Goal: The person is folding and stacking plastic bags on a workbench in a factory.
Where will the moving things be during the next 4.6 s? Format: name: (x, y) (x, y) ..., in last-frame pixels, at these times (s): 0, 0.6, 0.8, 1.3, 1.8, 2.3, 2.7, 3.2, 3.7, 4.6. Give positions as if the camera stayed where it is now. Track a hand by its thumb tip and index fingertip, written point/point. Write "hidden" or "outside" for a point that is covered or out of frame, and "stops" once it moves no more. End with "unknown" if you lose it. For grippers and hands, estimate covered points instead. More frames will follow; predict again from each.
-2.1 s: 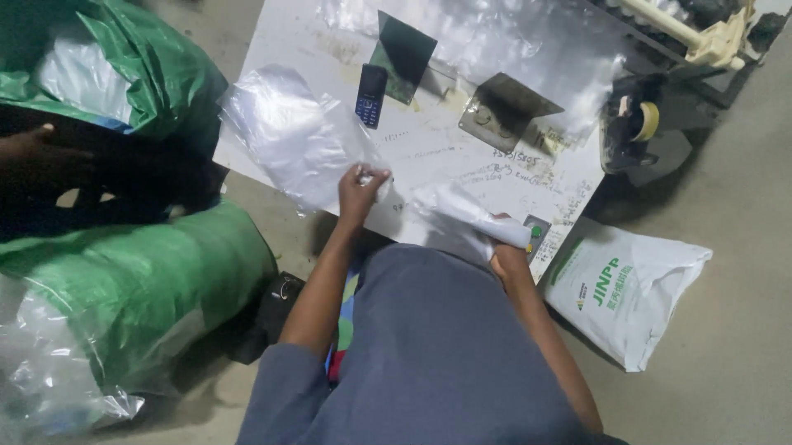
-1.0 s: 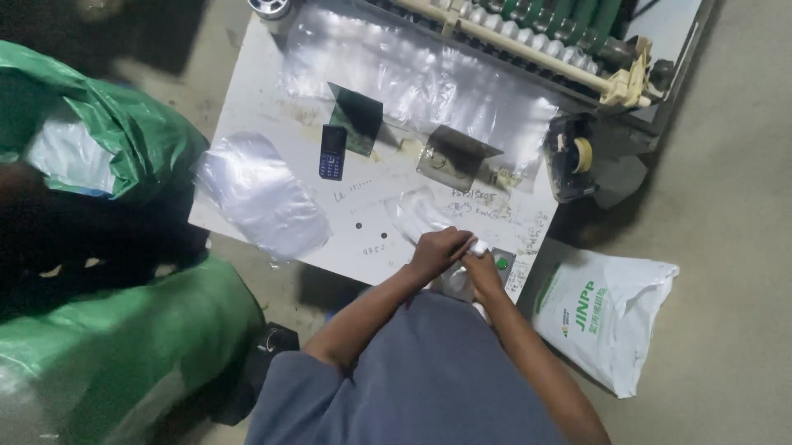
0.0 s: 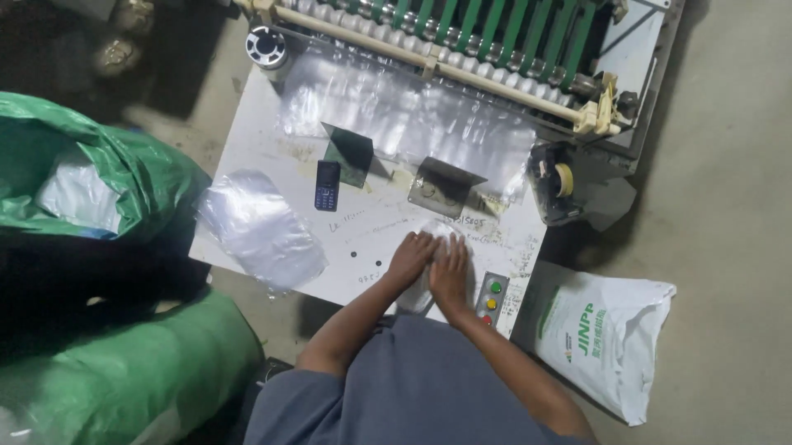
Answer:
folded bundle of clear plastic bags: (427, 266) (417, 293) (423, 277) (424, 300) (424, 294) (466, 249) (460, 260) (459, 257) (497, 279) (510, 290)
left hand: (433, 256)/(444, 240) (425, 268)/(421, 264) (419, 257)/(416, 245) (426, 274)/(423, 272) (429, 271)/(421, 266) (474, 264)/(474, 264) (476, 269)/(475, 266) (490, 275)/(496, 272) (509, 260)/(498, 253) (407, 306)/(398, 311)
right hand: (434, 265)/(441, 239) (428, 277)/(433, 260) (412, 305)/(413, 284) (436, 282)/(440, 276) (461, 272)/(457, 263) (567, 197)/(567, 201) (585, 225)/(584, 232) (555, 255)/(556, 267) (520, 255)/(524, 268) (471, 253)/(486, 260)

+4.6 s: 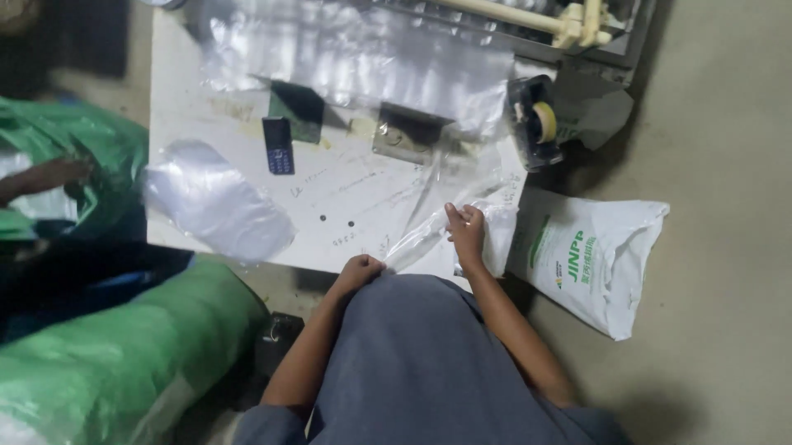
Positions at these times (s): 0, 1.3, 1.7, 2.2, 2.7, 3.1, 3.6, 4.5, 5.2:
stack of clear plastic bags: hidden hidden (443, 77) (429, 71) (532, 114) (489, 165) (411, 281) (402, 233) (424, 198)
stack of clear plastic bags: hidden hidden (276, 52) (282, 41) (296, 124) (369, 195) (345, 203) stops
single clear plastic bag: (439, 210) (395, 216) (383, 197) (382, 204) (382, 204) hidden hidden hidden hidden
left hand: (385, 267)/(378, 272) (376, 230)/(375, 190) (302, 133)/(303, 125) (264, 40)/(264, 77) (278, 155)/(270, 149) (355, 176)/(330, 167) (402, 286)/(392, 282) (394, 204)/(390, 211) (353, 240)/(337, 222)
right hand: (446, 204)/(465, 207) (425, 226)/(423, 227) (431, 206)/(417, 193) (465, 88)/(470, 93) (542, 136)/(580, 137) (510, 183)/(535, 153) (440, 273)/(443, 238) (398, 236)/(403, 217) (422, 202)/(429, 188)

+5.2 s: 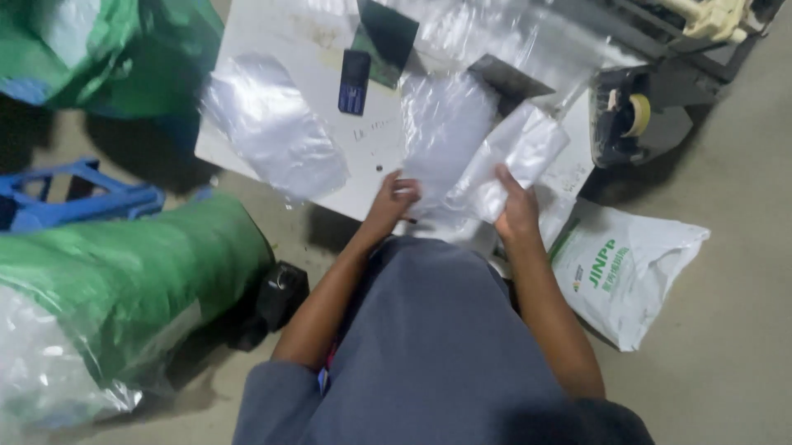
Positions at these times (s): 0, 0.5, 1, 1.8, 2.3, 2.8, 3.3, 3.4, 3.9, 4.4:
stack of clear plastic bags: (510, 163) (543, 185) (610, 192) (547, 198) (536, 209) (510, 201) (499, 203) (477, 204) (462, 209) (472, 202)
single clear plastic bag: hidden (466, 218) (381, 177) (332, 134) (344, 149) (347, 146) (352, 140) (392, 148) hidden hidden
left hand: (416, 192)/(398, 172) (439, 210)/(433, 213) (323, 172)/(322, 177) (377, 153)/(372, 153) (350, 178)/(345, 169) (368, 161)/(363, 163) (360, 154)/(364, 155) (387, 163)/(378, 162) (436, 164)/(439, 176) (459, 183)/(458, 181)
right hand: (501, 169)/(508, 157) (576, 161)/(576, 157) (602, 190)/(613, 175) (542, 191)/(550, 178) (533, 206)/(542, 192) (506, 201)/(519, 183) (486, 205)/(500, 192) (471, 206)/(482, 200) (459, 204)/(468, 190) (481, 198)/(475, 184)

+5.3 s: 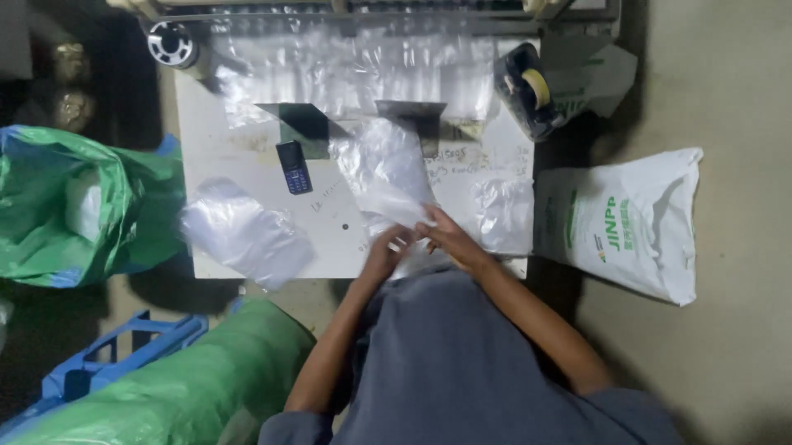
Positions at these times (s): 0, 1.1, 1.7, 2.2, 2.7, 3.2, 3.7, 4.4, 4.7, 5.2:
stack of clear plastic bags: (408, 222) (420, 225) (443, 261) (431, 242) (454, 208) (417, 222) (417, 222) (448, 229) (491, 218) (445, 217)
left hand: (413, 246)/(413, 232) (423, 260)/(415, 232) (428, 253)/(421, 270) (405, 234)/(378, 216) (433, 258)/(406, 221) (399, 240)/(390, 227) (410, 231)/(408, 206) (301, 248)/(302, 247) (280, 250)/(286, 263) (306, 225)/(304, 227)
right hand: (418, 224)/(420, 203) (494, 177)/(490, 173) (458, 253)/(456, 256) (437, 236)/(473, 227) (455, 221)/(467, 212) (423, 240)/(438, 223) (425, 226)/(461, 200) (455, 225)/(483, 205) (487, 218)/(529, 197) (441, 226)/(452, 192)

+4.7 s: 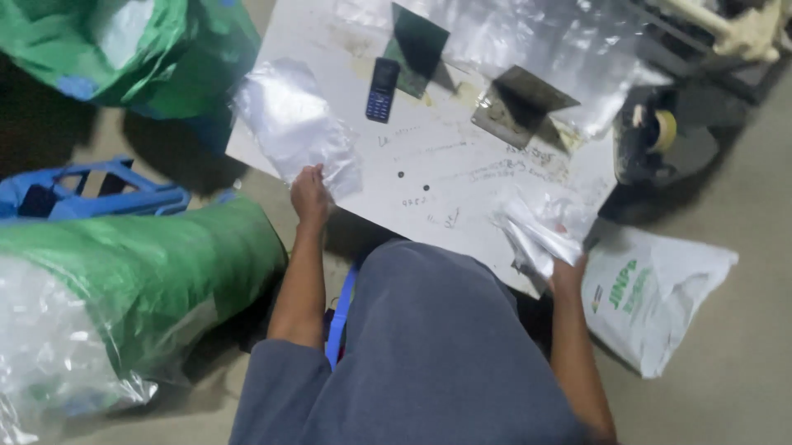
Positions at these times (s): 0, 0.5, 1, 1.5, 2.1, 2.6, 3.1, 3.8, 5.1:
stack of clear plastic bags: (538, 231) (507, 212) (470, 207) (483, 205) (458, 185) (454, 208) (442, 227) (448, 226) (462, 212)
single clear plastic bag: (303, 130) (327, 139) (433, 185) (477, 177) (485, 197) hidden hidden hidden hidden
left hand: (320, 164)/(318, 179) (367, 152)/(362, 154) (432, 185)/(431, 186) (503, 214)/(506, 207) (496, 210)/(505, 197) (465, 178)/(474, 155) (453, 200)/(448, 196) (462, 201)/(455, 195) (493, 223)/(502, 222)
right hand: (537, 230)/(583, 229) (501, 218)/(527, 191) (482, 208)/(487, 189) (488, 213)/(512, 208) (520, 177)/(510, 176) (464, 192)/(479, 172) (457, 207)/(461, 197) (467, 206)/(471, 196) (503, 215)/(501, 232)

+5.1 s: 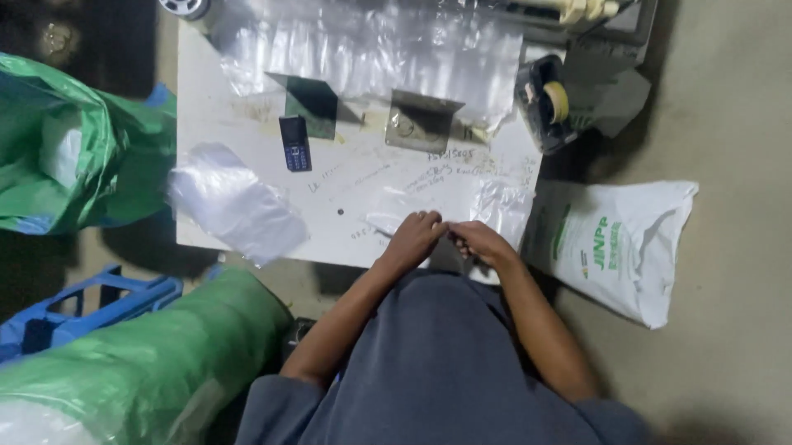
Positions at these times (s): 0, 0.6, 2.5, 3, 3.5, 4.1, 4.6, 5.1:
stack of clear plastic bags: (415, 229) (505, 223) (377, 149) (377, 149) (377, 149) (374, 128) stops
left hand: (438, 233)/(445, 230) (415, 217)/(411, 219) (284, 239)/(273, 239) (333, 281)/(332, 289) (376, 267)/(366, 280) (368, 178)/(360, 153) (358, 178)/(349, 155) (346, 179)/(346, 160)
right hand: (445, 222)/(451, 238) (494, 221)/(530, 217) unknown

